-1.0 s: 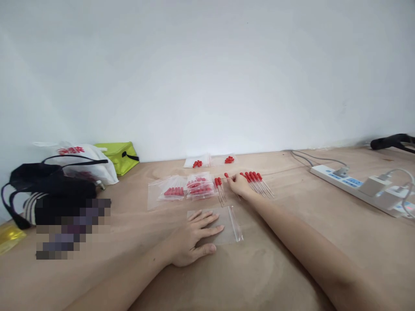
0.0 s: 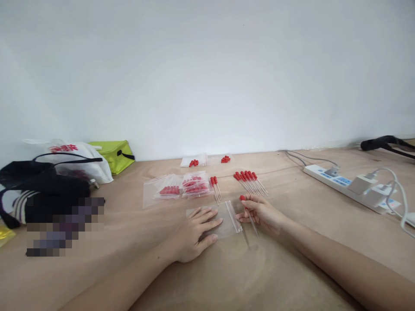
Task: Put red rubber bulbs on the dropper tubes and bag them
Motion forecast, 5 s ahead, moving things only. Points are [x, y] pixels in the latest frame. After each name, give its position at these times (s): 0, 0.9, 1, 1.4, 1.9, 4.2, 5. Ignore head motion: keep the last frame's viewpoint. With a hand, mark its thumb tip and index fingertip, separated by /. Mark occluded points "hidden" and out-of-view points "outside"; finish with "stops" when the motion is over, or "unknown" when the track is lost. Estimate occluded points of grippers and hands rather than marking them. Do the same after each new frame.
clear zip bag: [217, 221] [217, 221] [217, 221] [215, 219] [214, 218] [225, 220] [226, 220]
dropper with red bulb: [248, 211] [249, 200] [252, 195] [240, 204] [231, 212] [228, 224] [229, 224]
dropper with red bulb: hidden hidden hidden hidden hidden [248, 182] [256, 196]
right hand: [242, 203]/[242, 200] [249, 188]/[254, 187] [251, 186]/[257, 186] [240, 199]/[247, 199] [235, 215]/[239, 211] [247, 190]/[247, 179] [246, 199]/[258, 192]

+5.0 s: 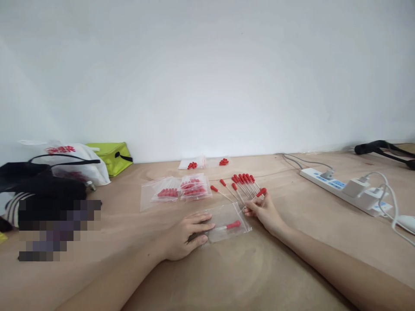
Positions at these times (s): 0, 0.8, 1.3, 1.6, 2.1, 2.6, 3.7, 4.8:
clear zip bag: [224, 222] [224, 223] [223, 222] [222, 222] [221, 221] [217, 222] [218, 222] [214, 219]
dropper with red bulb: [227, 226] [227, 227] [226, 226] [226, 226] [224, 226] [219, 228] stops
dropper with red bulb: [254, 199] [231, 198] [257, 200] [257, 203] [235, 214] [219, 223] stops
dropper with red bulb: [239, 194] [239, 194] [239, 194] [239, 194] [239, 194] [239, 194] [251, 199] [218, 215]
right hand: [244, 201]/[256, 194] [237, 192]/[231, 189] [264, 197]/[259, 197] [265, 201]/[260, 200] [237, 217]/[236, 217] [240, 206]/[235, 210] [260, 194]/[254, 197] [226, 210]/[227, 211]

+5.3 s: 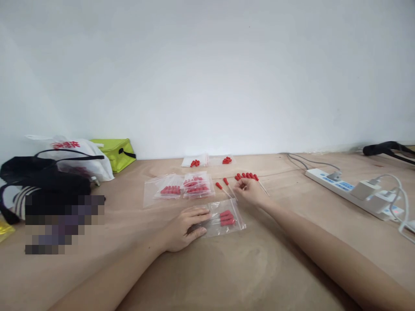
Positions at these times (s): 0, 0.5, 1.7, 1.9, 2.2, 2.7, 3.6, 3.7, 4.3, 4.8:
dropper with red bulb: [224, 191] [224, 191] [224, 191] [224, 191] [224, 191] [224, 191] [253, 194] [252, 193] [244, 199] [228, 207]
dropper with red bulb: [230, 187] hidden [244, 201] [234, 210] [221, 213] stops

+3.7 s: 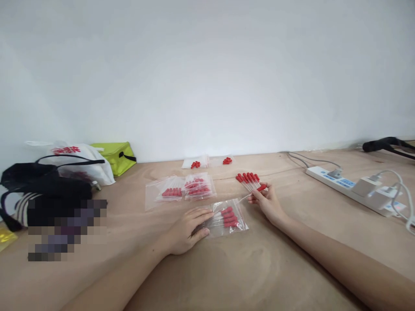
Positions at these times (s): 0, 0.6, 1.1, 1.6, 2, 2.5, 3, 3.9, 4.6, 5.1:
clear zip bag: [222, 218] [221, 218] [222, 217] [220, 215] [225, 218] [239, 189] [221, 186] stops
clear zip bag: [159, 194] [159, 194] [159, 194] [159, 194] [159, 194] [160, 192] [155, 188] [206, 217] [215, 220] [215, 219]
dropper with red bulb: [224, 225] [224, 227] [225, 227] [225, 224] [227, 228] [238, 196] [227, 189] stops
dropper with red bulb: [254, 193] [245, 199] [230, 207] [219, 209] [222, 212] [244, 184] [217, 191] stops
dropper with red bulb: [222, 213] [223, 214] [222, 214] [220, 213] [223, 216] [242, 187] [219, 190] stops
dropper with red bulb: [224, 221] [224, 223] [224, 223] [223, 221] [226, 224] [239, 193] [225, 189] stops
dropper with red bulb: [223, 217] [223, 218] [223, 218] [222, 216] [225, 220] [241, 190] [222, 190] stops
dropper with red bulb: [243, 184] [243, 184] [243, 184] [243, 184] [243, 184] [243, 184] [243, 184] [243, 184] [252, 194] [243, 202]
left hand: [208, 231]/[216, 216] [207, 231]/[215, 215] [207, 230]/[216, 213] [206, 229]/[216, 215] [207, 232]/[219, 219] [163, 188]/[160, 186] [148, 181]/[144, 180] [200, 231]/[207, 216] [210, 232]/[217, 218] [210, 233]/[215, 214]
right hand: [252, 189]/[260, 186] [245, 196]/[250, 194] [235, 207]/[239, 203] [230, 201]/[228, 206] [231, 207]/[236, 208] [249, 184]/[249, 187] [227, 192]/[229, 189] [243, 184]/[241, 183] [246, 198]/[258, 179] [246, 195]/[247, 192]

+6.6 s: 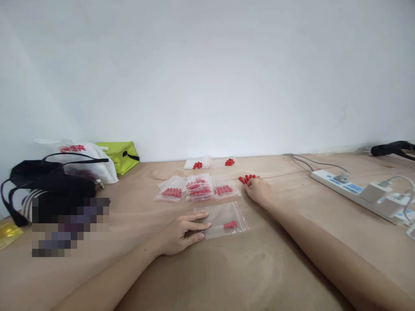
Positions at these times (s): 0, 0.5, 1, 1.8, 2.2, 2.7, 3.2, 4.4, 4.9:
dropper with red bulb: [244, 183] [248, 193] [256, 190] [230, 217] [225, 221] [225, 224] hidden [225, 224] [226, 224]
dropper with red bulb: [251, 186] [251, 186] [251, 186] [251, 186] [251, 186] [251, 186] [251, 186] [252, 200] [255, 199]
left hand: [202, 236]/[212, 226] [202, 233]/[213, 226] [205, 237]/[215, 223] [205, 238]/[214, 215] [205, 238]/[213, 217] [205, 237]/[214, 221] unknown
right hand: [247, 185]/[248, 188] [243, 193]/[247, 189] [251, 186]/[255, 176] [234, 213]/[241, 211] [236, 214]/[237, 209] [249, 196]/[249, 197] [252, 186]/[256, 191] [261, 188]/[259, 193] [262, 187]/[261, 192]

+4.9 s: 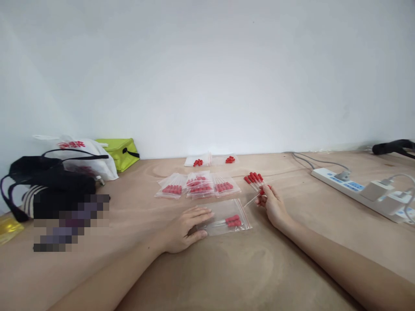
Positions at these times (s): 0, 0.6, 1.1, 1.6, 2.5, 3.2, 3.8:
dropper with red bulb: [255, 196] [228, 215] [224, 216] stops
dropper with red bulb: [252, 185] [252, 185] [252, 185] [248, 185] [249, 199] [224, 217] [222, 214]
right hand: [263, 184]/[262, 190] [235, 211]/[236, 211] [248, 190]/[247, 190] [247, 183]/[246, 181] [253, 190]/[257, 192] [244, 196]/[246, 202] [257, 181]/[257, 179]

